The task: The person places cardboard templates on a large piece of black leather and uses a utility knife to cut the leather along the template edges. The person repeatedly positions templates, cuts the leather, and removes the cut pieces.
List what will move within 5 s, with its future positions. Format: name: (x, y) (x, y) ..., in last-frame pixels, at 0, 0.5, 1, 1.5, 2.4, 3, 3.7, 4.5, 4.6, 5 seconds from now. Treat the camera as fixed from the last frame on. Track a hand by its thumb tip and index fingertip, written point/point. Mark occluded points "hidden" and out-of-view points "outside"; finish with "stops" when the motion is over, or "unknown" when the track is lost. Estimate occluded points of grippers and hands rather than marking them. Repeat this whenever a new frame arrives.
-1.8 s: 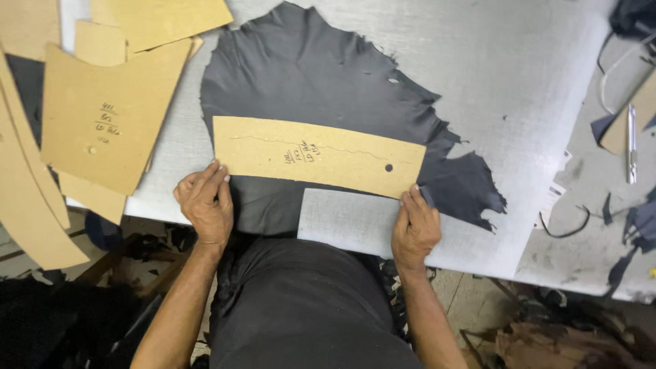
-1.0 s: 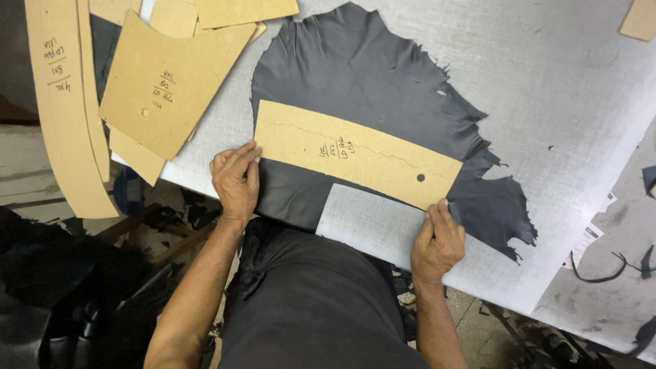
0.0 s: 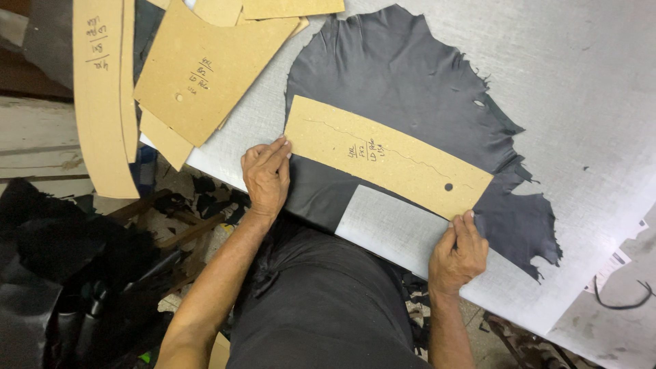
curved cardboard strip template: (386, 155) (382, 147) (382, 148) (384, 156) (305, 164) (311, 174) (117, 97) (341, 211) (363, 195) (394, 158)
black leather hide: (405, 90) (405, 90) (405, 90) (405, 90) (405, 90) (405, 90) (399, 117) (413, 106) stops
left hand: (287, 153)/(288, 142) (311, 144)/(301, 123) (334, 155)/(317, 114) (340, 160)/(332, 117) (318, 148)/(326, 116) (318, 128)/(327, 106) (148, 152)/(131, 127) (245, 185)/(247, 171) (257, 173)/(260, 161) (299, 118)/(299, 99)
right hand: (455, 223)/(457, 217) (467, 222)/(471, 213) (460, 220)/(463, 212) (459, 224)/(462, 217) (221, 260)/(211, 242) (265, 268)/(258, 263) (356, 162)/(379, 136) (432, 257)/(443, 240) (455, 240)/(467, 222) (471, 214)/(485, 203)

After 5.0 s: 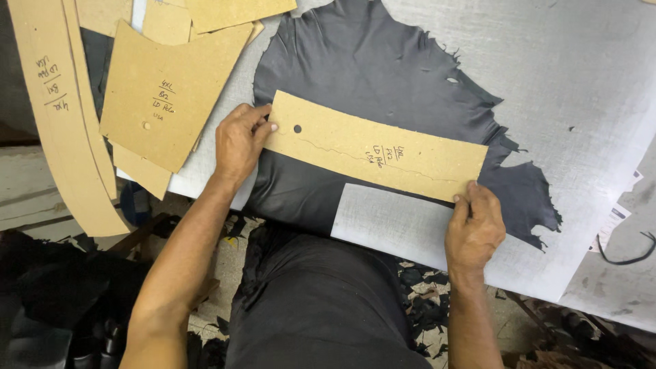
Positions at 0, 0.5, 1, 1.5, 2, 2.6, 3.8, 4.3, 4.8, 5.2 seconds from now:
curved cardboard strip template: (374, 152) (341, 184) (364, 155) (371, 153) (381, 152) (371, 151) (347, 151) (358, 151) (359, 144) (366, 158)
black leather hide: (379, 87) (379, 87) (379, 87) (379, 87) (365, 83) (369, 77) stops
metal utility knife: outside outside outside outside outside outside outside outside (357, 100) (284, 110)
left hand: (273, 126)/(269, 107) (263, 152)/(267, 130) (268, 157)/(266, 135) (267, 154)/(270, 139) (270, 159)/(261, 162) (265, 151)/(267, 139) (253, 162)/(255, 153) (333, 198)/(323, 170) (359, 166)/(330, 123) (362, 171)/(339, 130)
right hand: (460, 196)/(472, 182) (412, 256)/(417, 246) (435, 207)/(452, 196) (443, 207)/(457, 197) (446, 206)/(463, 195) (447, 203)/(464, 192) (435, 204)/(450, 192) outside (370, 106)/(352, 96) (290, 132)/(270, 129)

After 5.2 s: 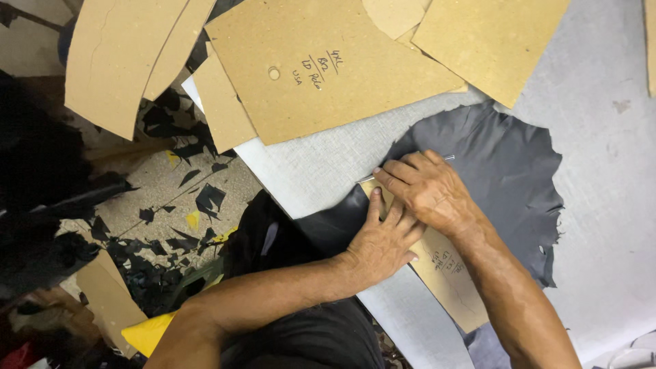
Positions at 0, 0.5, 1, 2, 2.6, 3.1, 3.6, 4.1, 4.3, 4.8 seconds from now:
curved cardboard strip template: (428, 254) (431, 247) (432, 240) (405, 229) (401, 226) (416, 236) (432, 253) (420, 242) (423, 245) (421, 251)
metal utility knife: (405, 168) (473, 139) (434, 189) (493, 320) (444, 364) outside (367, 209) (392, 246) (438, 312) (430, 363)
left hand: (414, 257)/(423, 212) (414, 256)/(429, 210) (411, 242)/(412, 174) (442, 304)/(485, 295) (439, 301)/(486, 298) (436, 298)/(455, 292) (423, 206)/(442, 224) (404, 186)/(425, 208) (394, 177)/(420, 208) (385, 214)/(402, 193)
right hand: (394, 191)/(379, 173) (458, 155)/(444, 138) (430, 212)/(436, 186) (477, 320)/(491, 312) outside/(444, 361) outside (363, 224)/(370, 204) (382, 260)/(389, 236) (442, 331)/(435, 302) (418, 357)/(436, 350)

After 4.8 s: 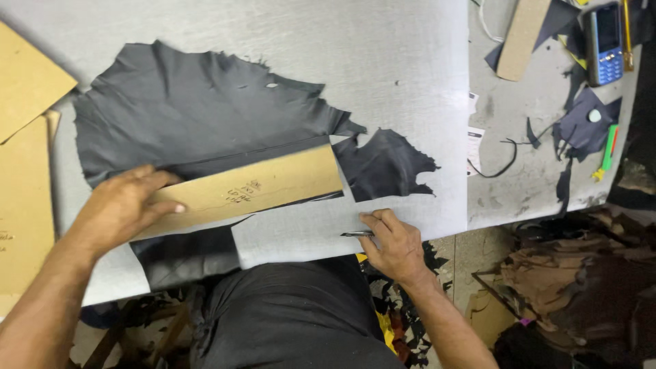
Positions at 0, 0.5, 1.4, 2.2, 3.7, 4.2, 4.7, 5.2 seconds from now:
curved cardboard strip template: (234, 193) outside stops
black leather hide: (210, 115) (205, 113) (189, 107) (187, 104) (198, 114) (209, 108) (182, 96) (243, 142)
metal utility knife: (361, 234) (442, 199) (382, 217) (390, 91) hidden (395, 223) (398, 184) (401, 144)
curved black leather panel: (308, 199) (308, 199) (308, 199) (308, 199) outside outside stops
ragged black leather offcut: (387, 166) (405, 182) (365, 220) (367, 123) (382, 144) hidden hidden hidden
left hand: (180, 210)/(175, 184) (290, 147)/(285, 135) (328, 109)/(314, 106) (333, 84)/(329, 76) (203, 33)/(211, 18) (126, 145)/(100, 150) (51, 114)/(58, 122) (152, 198)/(125, 184)
right hand: (363, 236)/(365, 216) (433, 199)/(437, 207) (367, 217)/(374, 222) (381, 98)/(363, 88) (538, 19)/outside (391, 228)/(384, 222) (348, 37)/(357, 38) (381, 158)/(383, 151)

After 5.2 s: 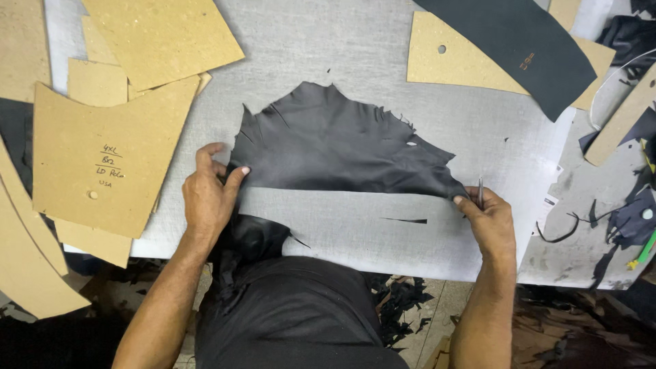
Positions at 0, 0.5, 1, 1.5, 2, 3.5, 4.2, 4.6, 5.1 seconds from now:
metal utility knife: (481, 193) (471, 188) (485, 204) (424, 202) (433, 198) (436, 194) (431, 200) (429, 203) (426, 203)
stack of cardboard templates: (94, 243) (94, 243) (94, 243) (94, 243) (94, 243) (102, 145) (85, 144) outside (44, 117)
left hand: (242, 174)/(220, 153) (332, 171)/(296, 122) (439, 228)/(456, 178) (286, 176)/(266, 128) (284, 174)/(265, 129) (120, 182)/(87, 144) (150, 205)/(94, 160) (9, 180)/(10, 164) (108, 184)/(98, 178)
right hand: (457, 199)/(459, 193) (452, 186)/(459, 188) (471, 196)/(477, 191) (420, 193)/(423, 200) (428, 189)/(433, 198) (433, 182)/(433, 194) (430, 193)/(435, 198) (427, 193)/(431, 198) (424, 195)/(429, 200)

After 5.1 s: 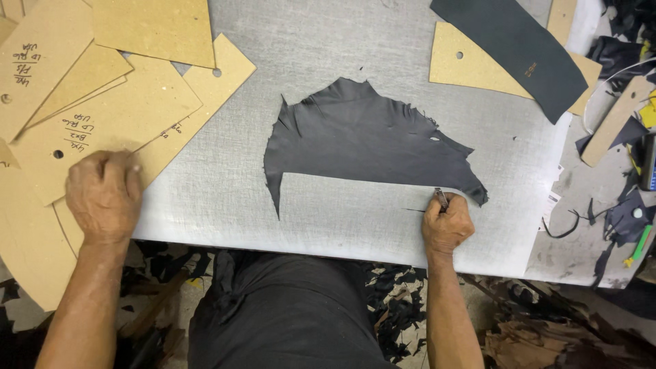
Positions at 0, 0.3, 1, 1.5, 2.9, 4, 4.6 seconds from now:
black leather hide: (364, 138) (364, 138) (364, 138) (364, 138) (364, 138) (360, 122) (360, 121)
metal utility knife: (442, 200) (439, 202) (436, 215) (456, 226) (466, 186) (447, 165) (455, 162)
narrow rectangular cardboard template: (179, 123) (193, 130) (287, 195) (377, 228) (395, 148) (384, 159) (375, 161)
left hand: (137, 171)/(128, 164) (158, 179)/(136, 160) (207, 251)/(173, 213) (313, 254)/(322, 221) (282, 177)/(279, 156) (416, 234)/(425, 199) (420, 238)/(437, 192)
right hand: (440, 193)/(444, 197) (439, 195)/(441, 199) (421, 208)/(424, 203) (433, 233)/(432, 217) (459, 185)/(464, 178) (453, 155)/(457, 148) (460, 156)/(459, 149)

